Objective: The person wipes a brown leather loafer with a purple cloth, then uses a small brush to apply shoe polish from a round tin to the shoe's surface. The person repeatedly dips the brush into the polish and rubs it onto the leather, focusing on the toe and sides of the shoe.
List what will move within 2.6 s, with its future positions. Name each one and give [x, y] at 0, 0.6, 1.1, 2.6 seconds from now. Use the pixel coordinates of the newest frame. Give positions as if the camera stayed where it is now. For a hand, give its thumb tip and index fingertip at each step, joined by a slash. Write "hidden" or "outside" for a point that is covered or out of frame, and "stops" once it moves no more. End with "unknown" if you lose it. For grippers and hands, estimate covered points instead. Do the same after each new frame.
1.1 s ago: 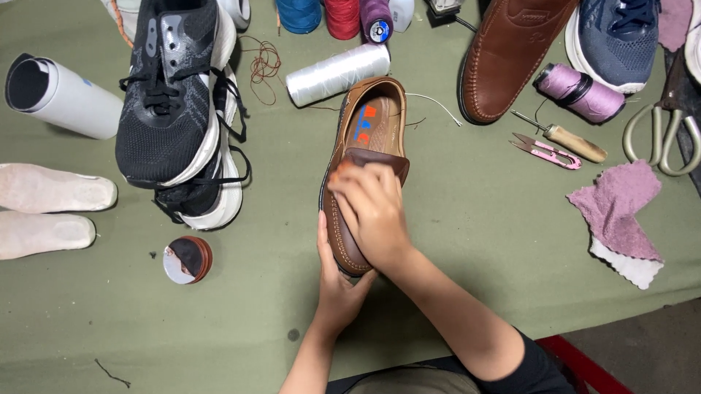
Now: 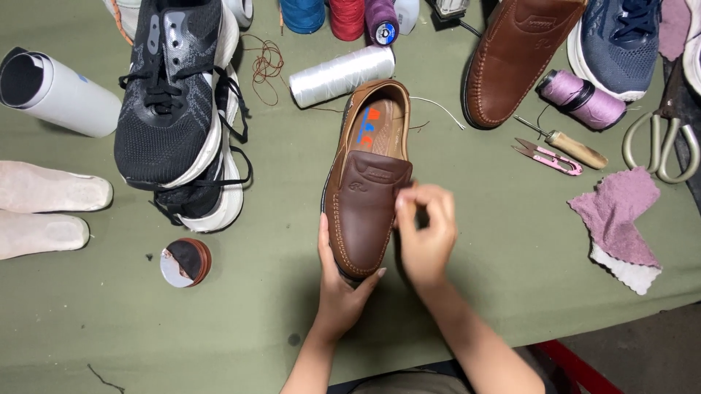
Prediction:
small polish brush: [403, 196] [387, 202] [383, 196] [358, 177]
right hand: [406, 199]/[402, 197] [383, 211]/[378, 210] [379, 206]/[374, 204] [355, 193]/[350, 189]

